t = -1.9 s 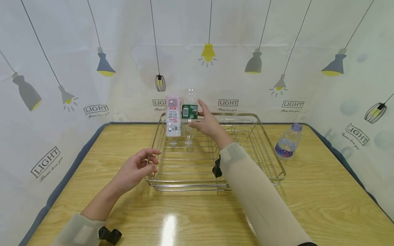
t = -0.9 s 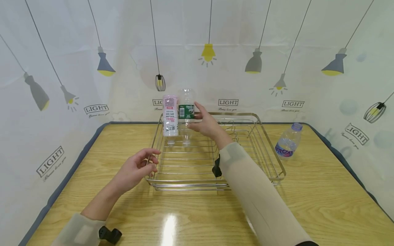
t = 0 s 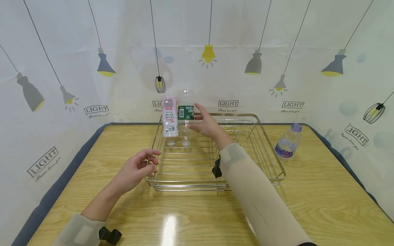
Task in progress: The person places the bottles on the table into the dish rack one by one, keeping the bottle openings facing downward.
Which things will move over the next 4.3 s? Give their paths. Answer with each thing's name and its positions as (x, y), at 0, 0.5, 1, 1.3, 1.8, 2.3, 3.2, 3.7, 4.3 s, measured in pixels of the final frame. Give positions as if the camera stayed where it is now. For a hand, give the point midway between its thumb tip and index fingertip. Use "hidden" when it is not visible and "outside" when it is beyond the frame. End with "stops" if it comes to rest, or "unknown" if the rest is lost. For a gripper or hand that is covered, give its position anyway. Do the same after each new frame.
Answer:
clear bottle with blue and purple label: (288, 142) (288, 142) (288, 142) (288, 142) (288, 142) (288, 142) (288, 142) (288, 142) (297, 126)
left hand: (160, 159) (160, 159) (160, 159) (160, 159) (160, 159) (160, 159) (160, 159) (160, 158) (155, 151)
right hand: (193, 114) (196, 100) (212, 93) (236, 100) (284, 113) (304, 128) (287, 138) (285, 139) (293, 126)

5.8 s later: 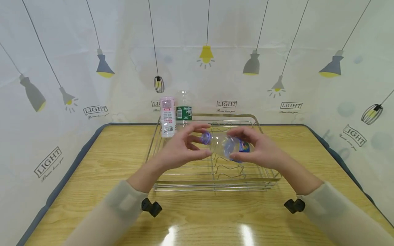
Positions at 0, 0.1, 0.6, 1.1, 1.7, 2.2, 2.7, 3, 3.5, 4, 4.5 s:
clear bottle with blue and purple label: (226, 145) (224, 146) (220, 149) (211, 147) (209, 144) (210, 144) (207, 137) (203, 136) (207, 137) (209, 136) (214, 133)
left hand: (211, 139) (212, 141) (213, 148) (203, 146) (200, 146) (206, 145) (200, 140) (199, 138) (203, 139) (189, 141) (158, 149)
right hand: (228, 144) (226, 146) (224, 146) (229, 141) (229, 138) (226, 135) (226, 132) (219, 132) (211, 131) (213, 131) (217, 126)

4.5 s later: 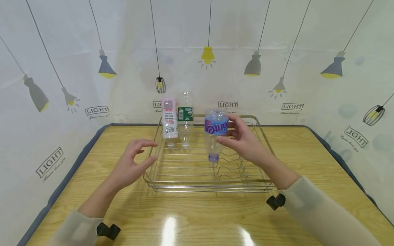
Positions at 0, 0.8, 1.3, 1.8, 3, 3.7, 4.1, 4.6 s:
clear bottle with blue and purple label: (215, 134) (208, 110) (196, 97) (193, 98) (203, 118) (202, 124) stops
left hand: (159, 150) (159, 157) stops
right hand: (219, 127) (212, 104) (201, 92) (198, 93) (205, 113) (206, 116) stops

